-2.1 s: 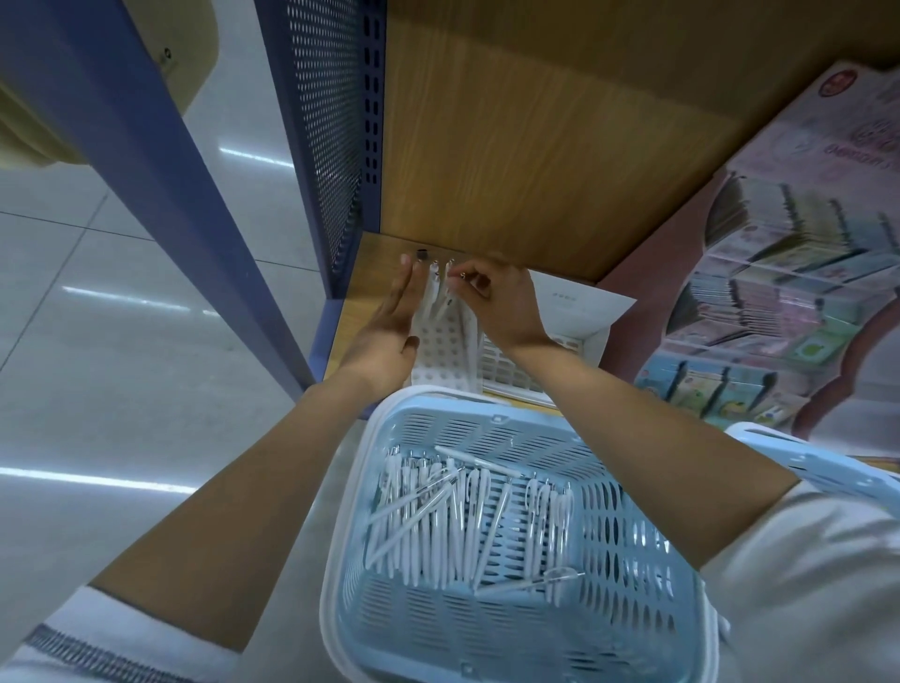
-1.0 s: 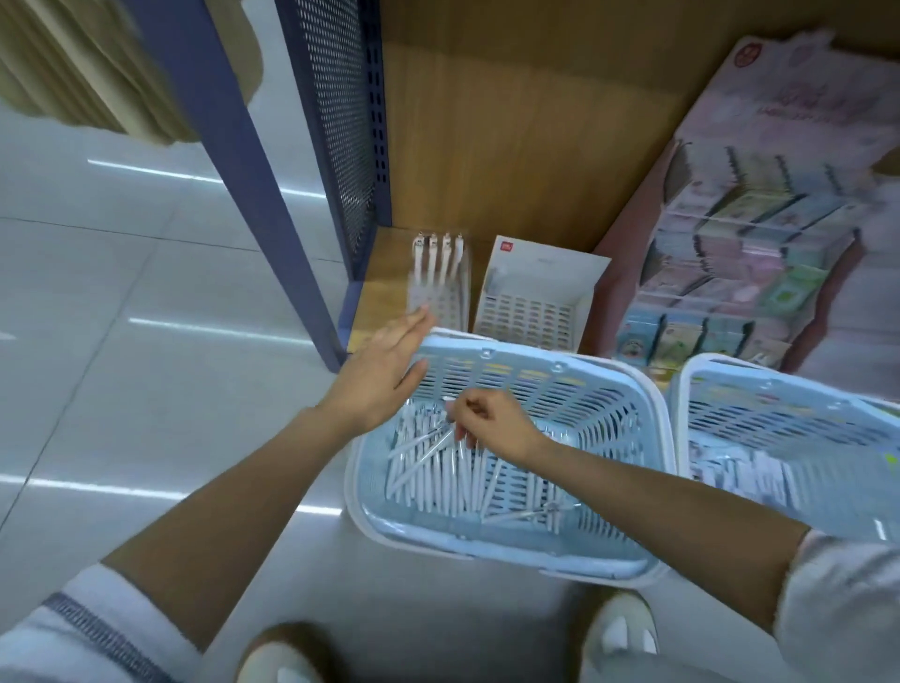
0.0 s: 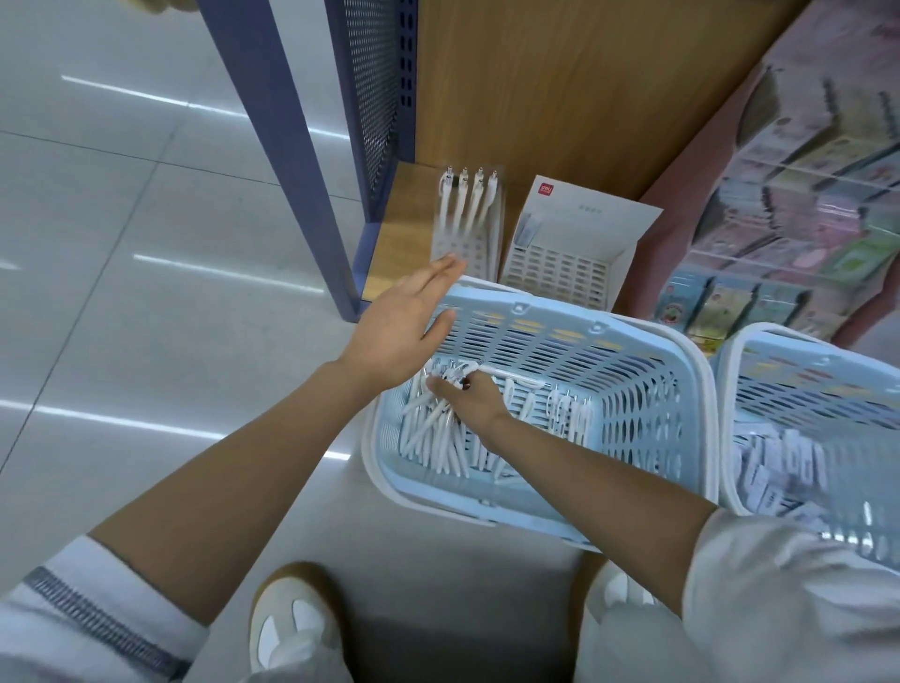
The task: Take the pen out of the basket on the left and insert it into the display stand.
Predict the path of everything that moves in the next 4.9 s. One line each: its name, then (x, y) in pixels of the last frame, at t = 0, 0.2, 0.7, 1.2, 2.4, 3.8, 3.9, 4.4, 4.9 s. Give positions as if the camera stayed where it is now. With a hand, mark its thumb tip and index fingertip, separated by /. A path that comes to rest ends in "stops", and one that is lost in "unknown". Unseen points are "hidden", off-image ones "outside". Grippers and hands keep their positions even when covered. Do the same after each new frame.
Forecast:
small bunch of white pens: (453, 408) (458, 410) (486, 400) (562, 310) (437, 170) (446, 192) (446, 190) (444, 189) (434, 198)
white pen: hidden hidden hidden hidden hidden hidden (464, 177) (484, 190) (489, 202)
left hand: (450, 304)/(460, 254) (450, 304)/(460, 254) (450, 304)/(463, 255) (504, 262)/(518, 272) (447, 180)/(436, 227) (455, 200)/(457, 221) (456, 190)/(460, 224) (462, 198)/(445, 228) (435, 212)/(427, 247)
right hand: (427, 374)/(456, 393) (428, 382)/(434, 403) (470, 359)/(484, 377) (536, 256)/(550, 283) (546, 146)/(555, 147) (479, 159)/(479, 169) (466, 171)/(475, 169) (508, 153)/(504, 156) (499, 184)/(499, 176)

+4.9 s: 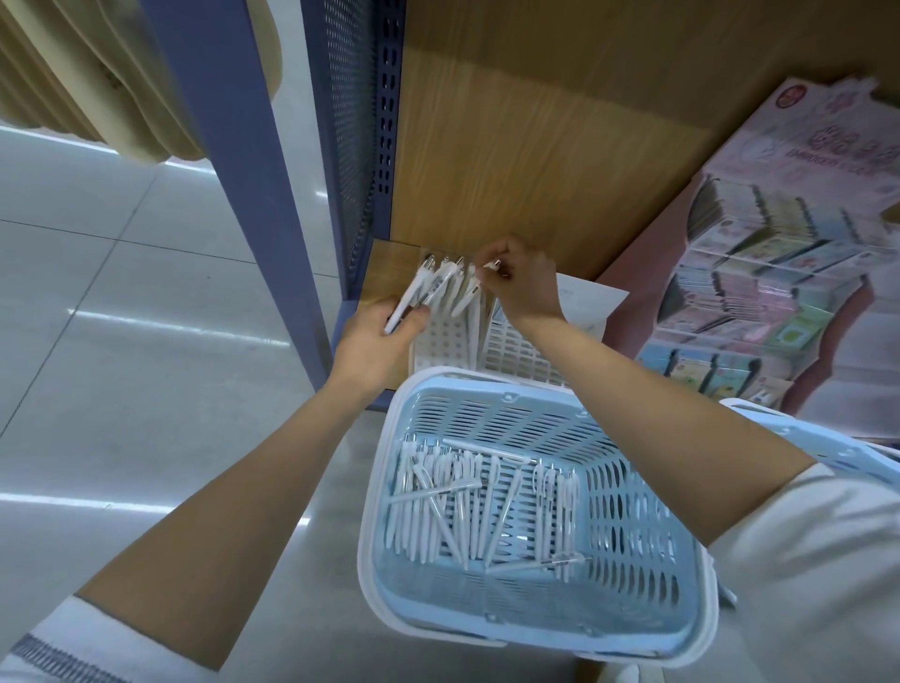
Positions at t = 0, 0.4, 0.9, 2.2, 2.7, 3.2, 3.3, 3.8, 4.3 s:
small bunch of white pens: (420, 290) (417, 287) (420, 287) (424, 291) (431, 296) (438, 298) (432, 299) (428, 293) (431, 291)
left hand: (422, 305)/(414, 338) (420, 299)/(417, 327) (424, 299)/(423, 323) (428, 303)/(429, 327) (449, 308)/(447, 319) (430, 311)/(431, 328) (425, 311)/(426, 326) (421, 310)/(424, 324) (422, 307)/(430, 317)
right hand: (481, 273)/(481, 267) (480, 280)/(476, 275) (484, 279)/(474, 275) (477, 299)/(473, 285) (460, 269)/(465, 273) (480, 287)/(474, 270) (477, 291)/(469, 276) (472, 290)/(465, 279) (461, 268)/(461, 260)

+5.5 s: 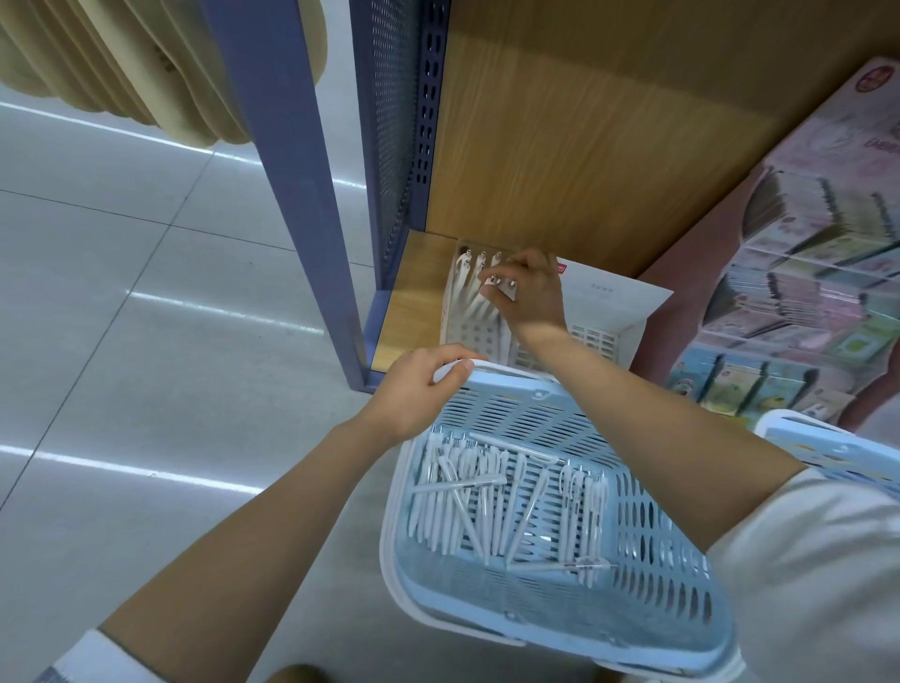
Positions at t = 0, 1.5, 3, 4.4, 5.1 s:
large bunch of white pens: (488, 504) (474, 502) (487, 493) (565, 351) (529, 293)
left hand: (468, 359)/(482, 361) (469, 416)/(479, 363) (477, 406)/(489, 365) (574, 383)/(566, 364) (537, 353)/(531, 346)
right hand: (484, 291)/(483, 281) (453, 476)/(471, 472) (449, 461)/(488, 477) (558, 317)/(557, 324) (516, 254)/(525, 276)

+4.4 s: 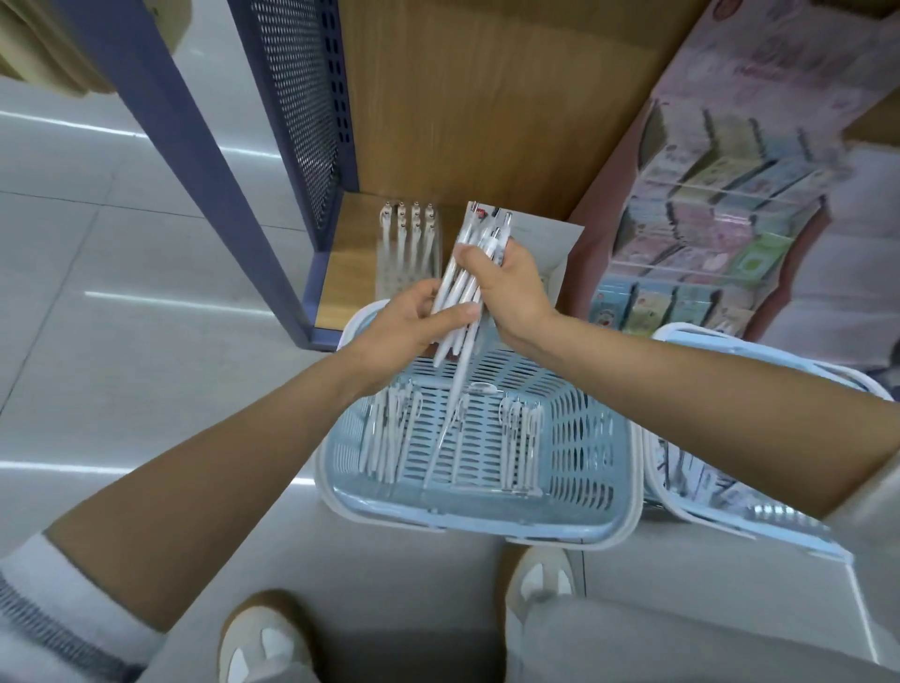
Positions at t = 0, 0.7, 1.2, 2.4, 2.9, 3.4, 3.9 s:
large bunch of white pens: (470, 282) (431, 229) (403, 227) (370, 219) (362, 228) (364, 225) (368, 223)
white pen: hidden hidden hidden (447, 199) (428, 244) (428, 247) (425, 252)
left hand: (473, 307)/(471, 294) (442, 284)/(434, 277) (413, 241)/(405, 263) (384, 236)/(354, 268) (340, 220)/(354, 262) (340, 216)/(349, 266) (344, 215)/(355, 261)
right hand: (459, 251)/(457, 257) (410, 193)/(423, 214) (385, 183)/(387, 210) (494, 158)/(496, 160) (447, 213)/(457, 217) (437, 224)/(445, 227) (423, 214)/(436, 220)

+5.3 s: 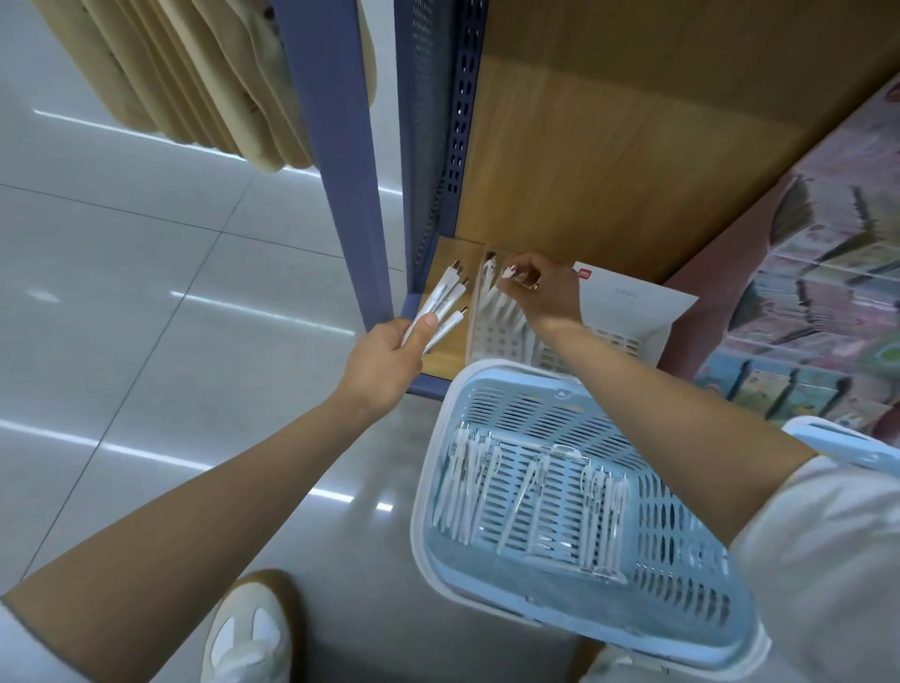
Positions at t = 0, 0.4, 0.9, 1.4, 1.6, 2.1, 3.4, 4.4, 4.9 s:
large bunch of white pens: (439, 304) (443, 301) (454, 294) (487, 287) (488, 285) (471, 275) (480, 285) stops
white pen: hidden hidden hidden (500, 309) (500, 315) (544, 276) (521, 307) hidden hidden
white pen: hidden hidden hidden hidden hidden hidden hidden (523, 300) (506, 312)
left hand: (431, 308)/(430, 346) (433, 305)/(433, 344) (443, 300)/(442, 337) (488, 295)/(477, 333) (488, 297)/(476, 332) (473, 289)/(464, 319) (480, 294)/(467, 330) (469, 292)/(460, 324) (467, 299)/(463, 326)
right hand: (500, 280)/(503, 271) (489, 284)/(492, 277) (506, 270)/(504, 272) (520, 285)/(519, 283) (518, 294)/(521, 290) (573, 242)/(577, 239) (508, 309)/(521, 302) (535, 276)/(555, 283) (513, 289)/(524, 288)

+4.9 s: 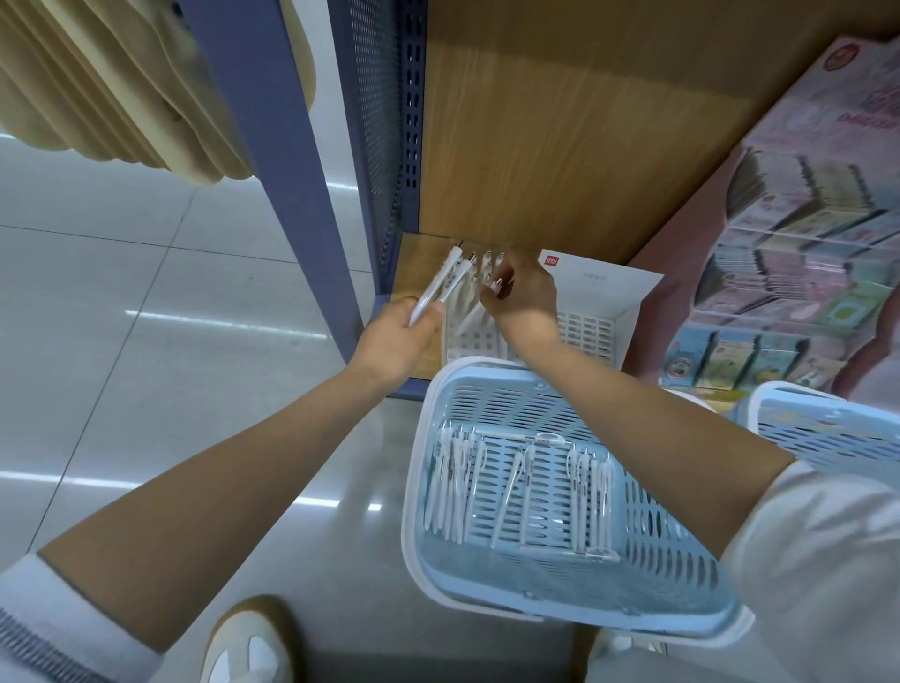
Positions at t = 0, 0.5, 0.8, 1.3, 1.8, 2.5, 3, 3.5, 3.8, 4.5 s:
large bunch of white pens: (443, 283) (443, 283) (443, 285) (443, 285) (461, 276) (437, 277) (441, 280) (449, 276) (499, 272) (509, 308)
left hand: (437, 298)/(436, 326) (438, 298)/(437, 326) (437, 300)/(438, 327) (440, 298)/(438, 327) (454, 294)/(463, 321) (423, 292)/(431, 315) (424, 295)/(437, 317) (432, 294)/(445, 313) (485, 287)/(493, 290) (472, 342)/(473, 330)
right hand: (483, 283)/(494, 281) (486, 282)/(493, 276) (476, 286)/(485, 279) (479, 291)/(478, 285) (483, 267)/(484, 273) (502, 256)/(505, 237) (472, 293)/(462, 273) (465, 286)/(463, 277) (495, 257)/(495, 270) (523, 303)/(507, 295)

